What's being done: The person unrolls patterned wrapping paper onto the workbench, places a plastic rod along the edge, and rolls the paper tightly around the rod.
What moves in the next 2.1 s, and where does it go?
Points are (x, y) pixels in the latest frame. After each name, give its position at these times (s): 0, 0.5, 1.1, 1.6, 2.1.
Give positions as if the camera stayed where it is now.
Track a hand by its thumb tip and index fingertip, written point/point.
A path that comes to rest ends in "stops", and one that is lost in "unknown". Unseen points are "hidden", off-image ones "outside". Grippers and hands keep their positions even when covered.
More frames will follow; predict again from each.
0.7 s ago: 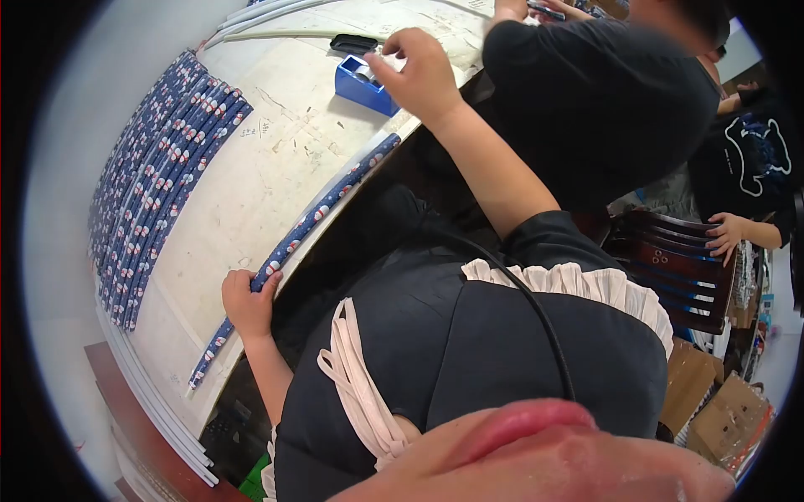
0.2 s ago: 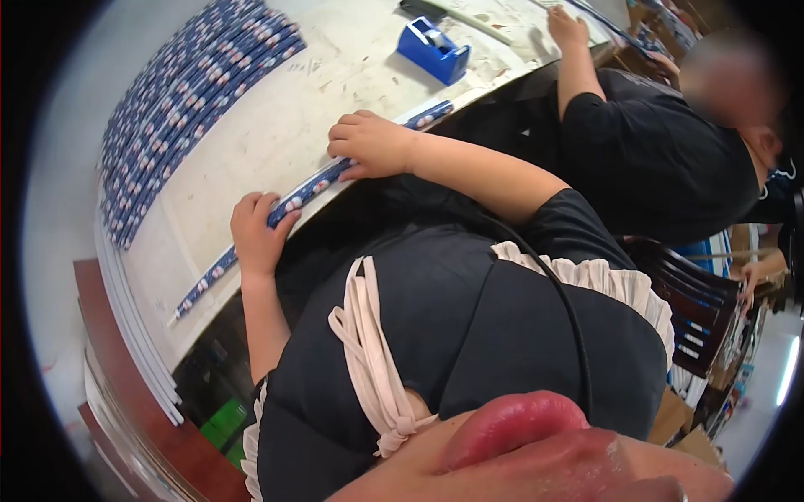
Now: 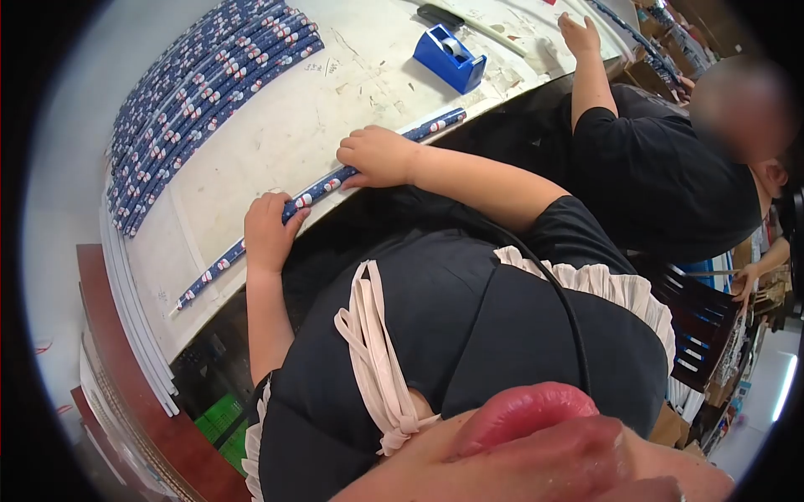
left hand: (306, 211)/(289, 201) (297, 222)/(284, 210) (290, 221)/(285, 202) (290, 217)/(277, 194) (287, 217)/(267, 214)
right hand: (349, 186)/(353, 162) (349, 184)/(347, 163) (341, 173)/(332, 167) (335, 187)/(338, 163) (342, 184)/(352, 153)

